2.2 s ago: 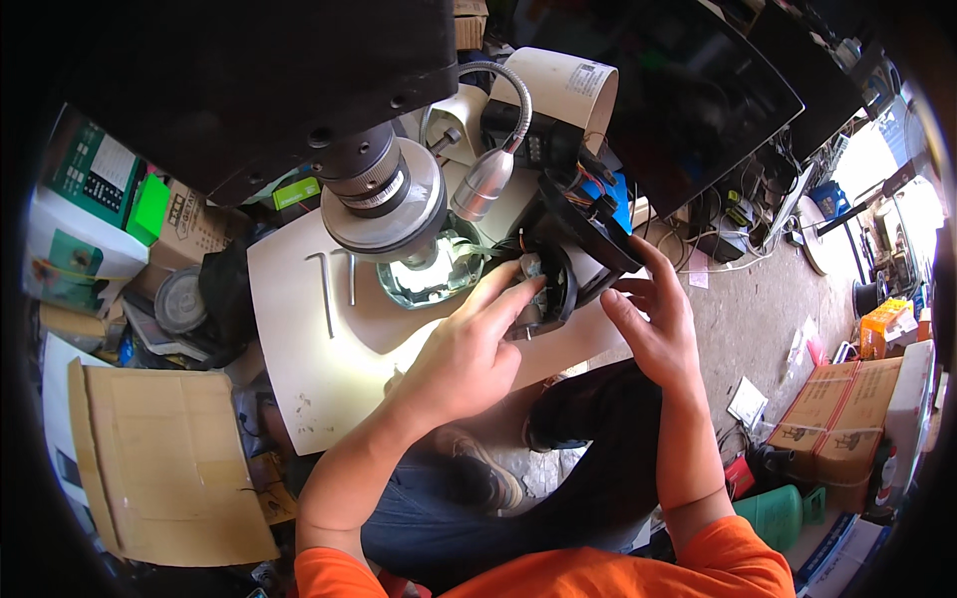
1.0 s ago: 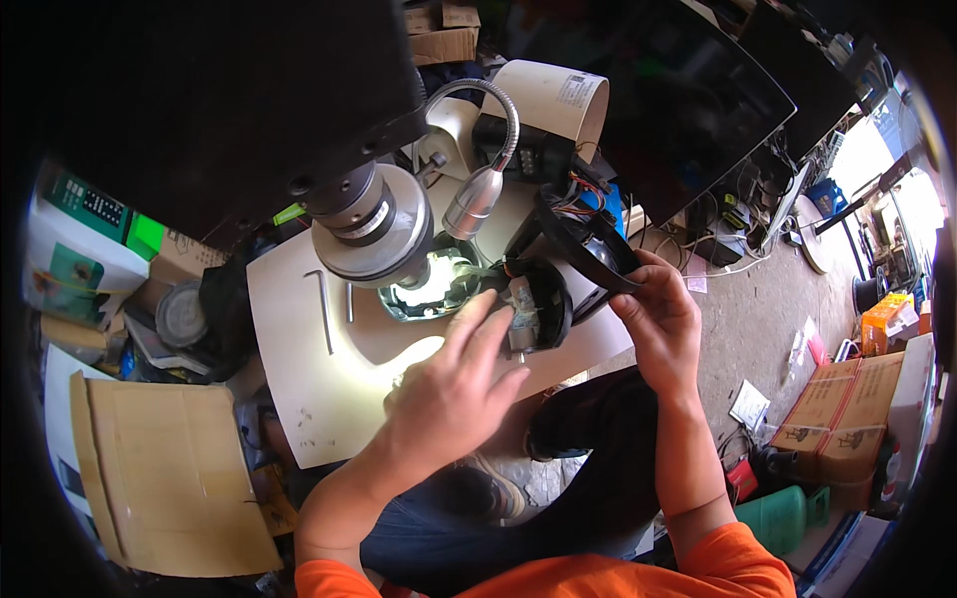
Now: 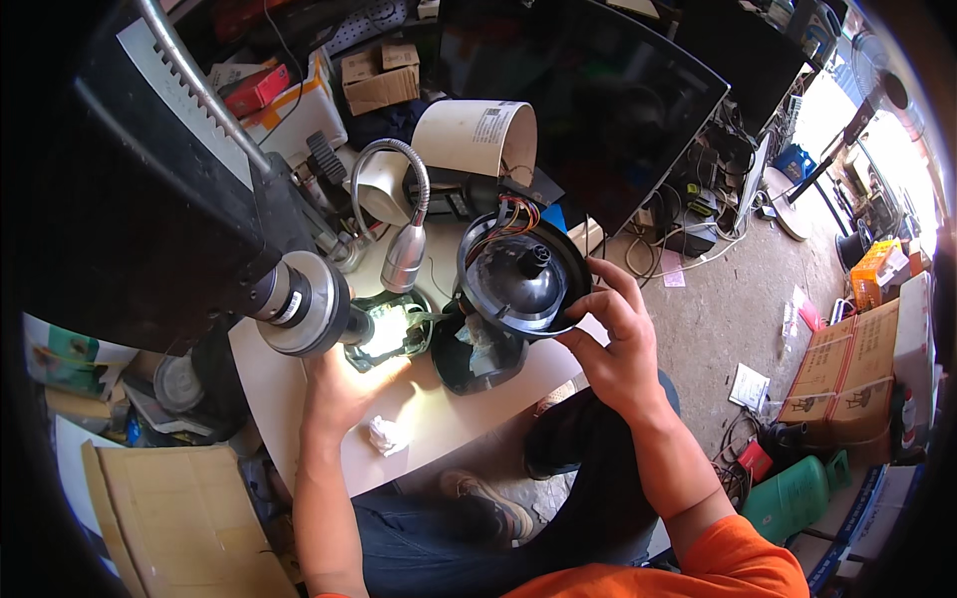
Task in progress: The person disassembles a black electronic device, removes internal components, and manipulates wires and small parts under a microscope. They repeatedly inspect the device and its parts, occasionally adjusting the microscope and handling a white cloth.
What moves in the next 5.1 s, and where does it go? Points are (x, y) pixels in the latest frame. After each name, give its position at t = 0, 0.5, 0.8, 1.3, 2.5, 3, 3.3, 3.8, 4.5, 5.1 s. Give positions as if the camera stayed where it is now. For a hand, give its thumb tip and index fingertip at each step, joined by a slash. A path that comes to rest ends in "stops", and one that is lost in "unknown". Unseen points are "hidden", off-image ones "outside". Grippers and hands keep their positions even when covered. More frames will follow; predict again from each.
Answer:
black round camera base with bracket arms: (523, 274) (534, 274) (544, 266) (556, 263) (555, 249) (551, 252) (550, 250) (546, 252) (541, 248) (550, 284)
left hand: (400, 367)/(350, 292) (400, 375)/(352, 296) (398, 372)/(354, 299) (396, 372)/(355, 299) (392, 398)/(349, 337) (461, 297)/(442, 272) (458, 280)/(440, 266) (443, 284)/(449, 261) (461, 278)/(457, 263) (451, 339)/(432, 310)
right hand: (555, 335)/(571, 311) (563, 331)/(578, 307) (572, 325)/(587, 303) (585, 312)/(598, 286) (601, 297)/(597, 297) (596, 299)/(589, 298) (591, 296)/(581, 298) (583, 297)/(571, 300) (566, 301)/(568, 291) (549, 329)/(563, 284)

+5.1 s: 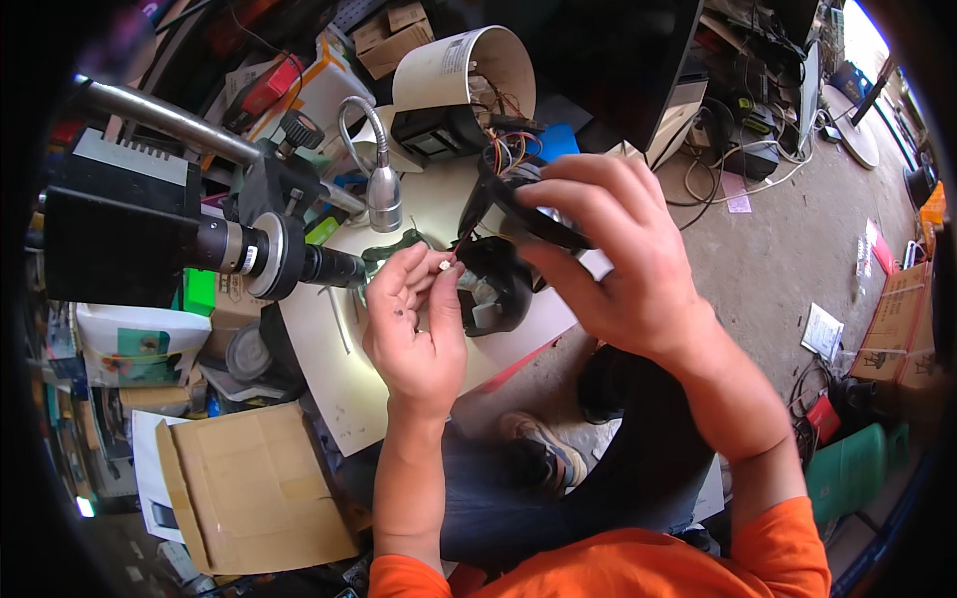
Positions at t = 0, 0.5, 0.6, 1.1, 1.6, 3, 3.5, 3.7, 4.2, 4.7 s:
black round camera base with bracket arms: (523, 206) (489, 165) (494, 161) (494, 154) (493, 155) (487, 173) (483, 180) (482, 181) (486, 192) (490, 188)
small white wire connector: (446, 265) (440, 267) (444, 264) (449, 257) (448, 257) hidden hidden hidden (406, 329) (407, 347)
left hand: (444, 277)/(416, 250) (442, 286)/(415, 254) (444, 283)/(424, 249) (452, 272)/(440, 252) (449, 277)/(433, 252) (452, 287)/(446, 265) (451, 287)/(442, 272) (441, 284)/(432, 271) (396, 344)/(408, 321) (394, 358)/(407, 337)
right hand: (535, 257)/(534, 204) (478, 263)/(465, 256) (478, 264)/(468, 255) (474, 257)/(474, 247) (477, 261)/(478, 248) (485, 283)/(489, 270) (485, 286)/(491, 275) (486, 282)/(488, 274) (498, 256)/(494, 252) (506, 260)/(500, 247)

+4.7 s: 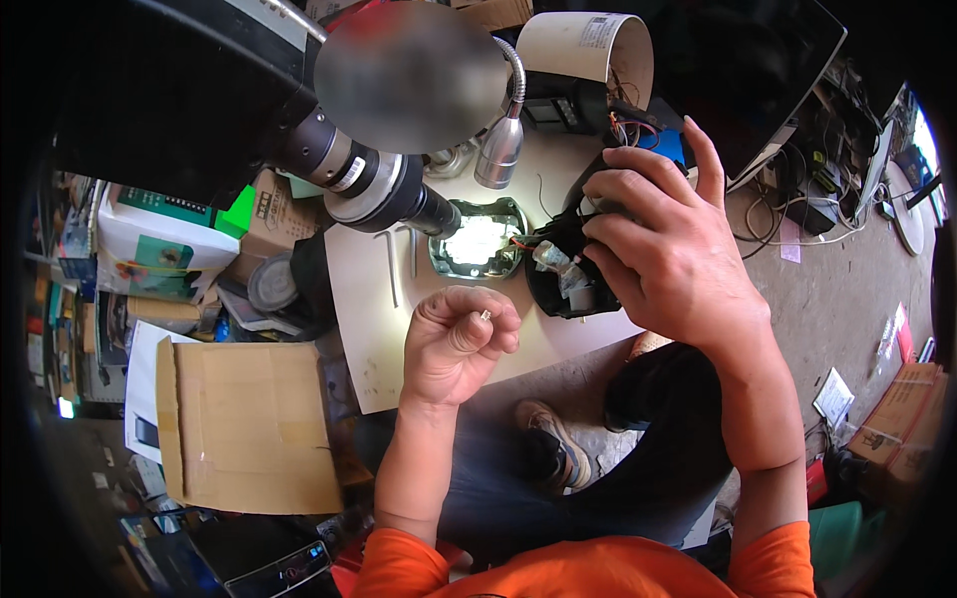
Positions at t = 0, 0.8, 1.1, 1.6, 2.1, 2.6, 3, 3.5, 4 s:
black round camera base with bracket arms: (601, 172) (653, 185) stops
small white wire connector: (486, 315) hidden hidden (465, 315) (469, 325) (481, 334) (496, 336) hidden hidden
left hand: (469, 325)/(487, 305) (430, 302)/(444, 287) (434, 316)/(444, 297) (455, 321)/(467, 304) (459, 333)/(461, 312) (471, 341)/(474, 321) (488, 350)/(488, 333) (465, 329)/(468, 315) (461, 272)/(464, 255)
right hand: (607, 249)/(607, 235) (500, 414)/(504, 404) (496, 404)/(497, 391) (503, 377)/(503, 363) (501, 366)/(502, 350) (499, 353)/(493, 330) (504, 349)/(500, 333) (495, 360)/(490, 336) (490, 389)/(480, 361)

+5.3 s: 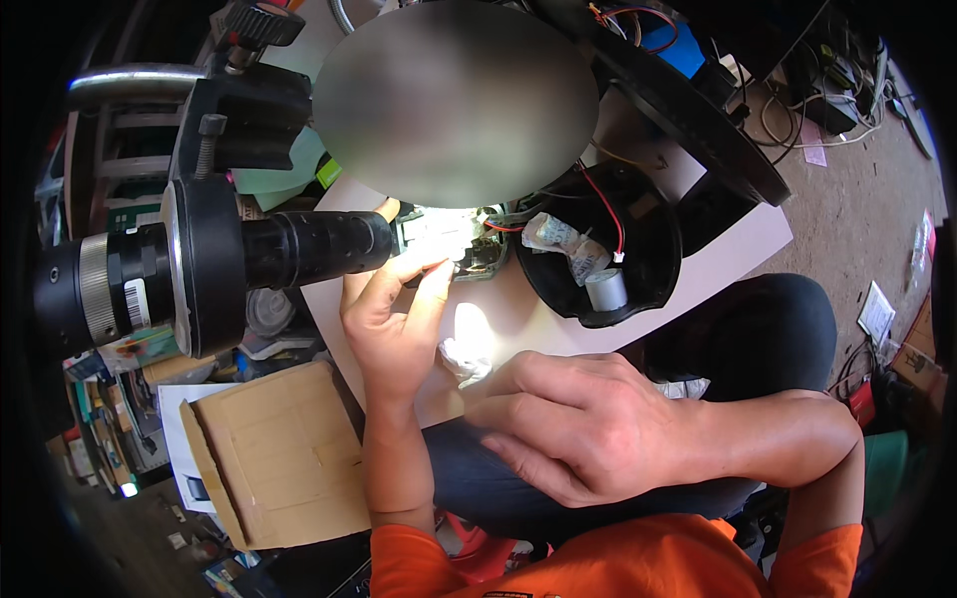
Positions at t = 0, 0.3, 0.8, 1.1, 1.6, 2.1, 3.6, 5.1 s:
housing half with circuit board: (450, 236) (450, 222) (452, 227) (454, 227) (460, 221) (452, 222) (456, 224) (464, 206)
left hand: (441, 270)/(438, 249) (450, 268)/(438, 245) (456, 271)/(435, 238) (471, 269)/(399, 200) (500, 262)/(408, 197) (493, 265)/(398, 202) (489, 262)/(434, 217) (504, 247)/(384, 169)
right hand: (500, 441)/(482, 414) (500, 441)/(482, 414) (504, 438)/(496, 416) (529, 336)/(510, 327) (512, 265)/(498, 246) (504, 250)/(498, 246) (553, 378)/(542, 375) (552, 413)/(559, 406)

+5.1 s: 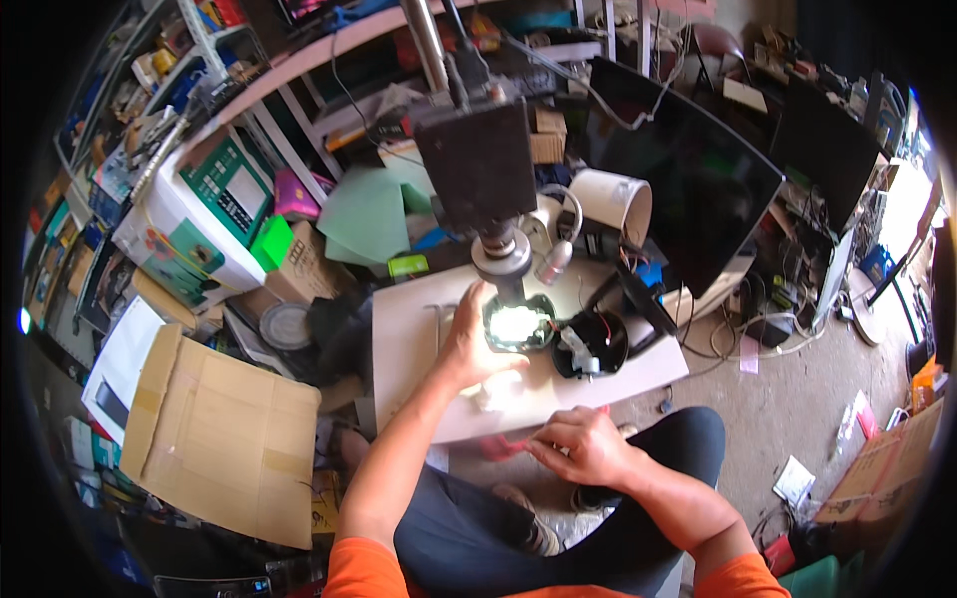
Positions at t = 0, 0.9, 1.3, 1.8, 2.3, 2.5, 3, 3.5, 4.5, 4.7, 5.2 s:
left hand: (519, 362)/(486, 283) (533, 353)/(497, 299) (537, 352)/(501, 298) (535, 347)/(498, 294) (533, 345)/(495, 295) (532, 348)/(491, 296) (529, 348)/(490, 296) (530, 348)/(494, 295) (529, 353)/(494, 293) (530, 354)/(499, 289) (521, 350)/(499, 287)

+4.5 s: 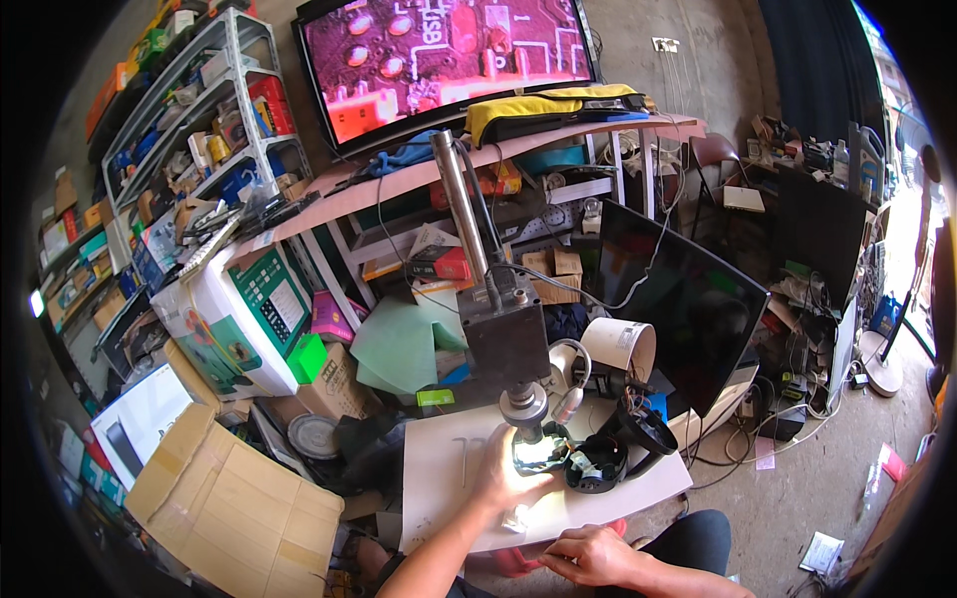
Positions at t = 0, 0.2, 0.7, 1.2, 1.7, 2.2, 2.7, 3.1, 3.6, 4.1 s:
left hand: (548, 477)/(517, 425) (548, 478)/(521, 422) (540, 474)/(521, 421) (543, 473)/(522, 429) (540, 474)/(521, 427) (539, 473)/(520, 425) (537, 477)/(521, 427) (538, 474)/(517, 425) (535, 469)/(527, 444) (532, 467)/(532, 447)
right hand: (545, 562)/(547, 557) (544, 563)/(546, 558) (553, 552)/(558, 549) (557, 549)/(565, 546) (553, 553)/(561, 549) (552, 556)/(559, 551) (552, 556)/(557, 551) (553, 556)/(559, 551) (553, 560)/(566, 555) (550, 560)/(553, 554)

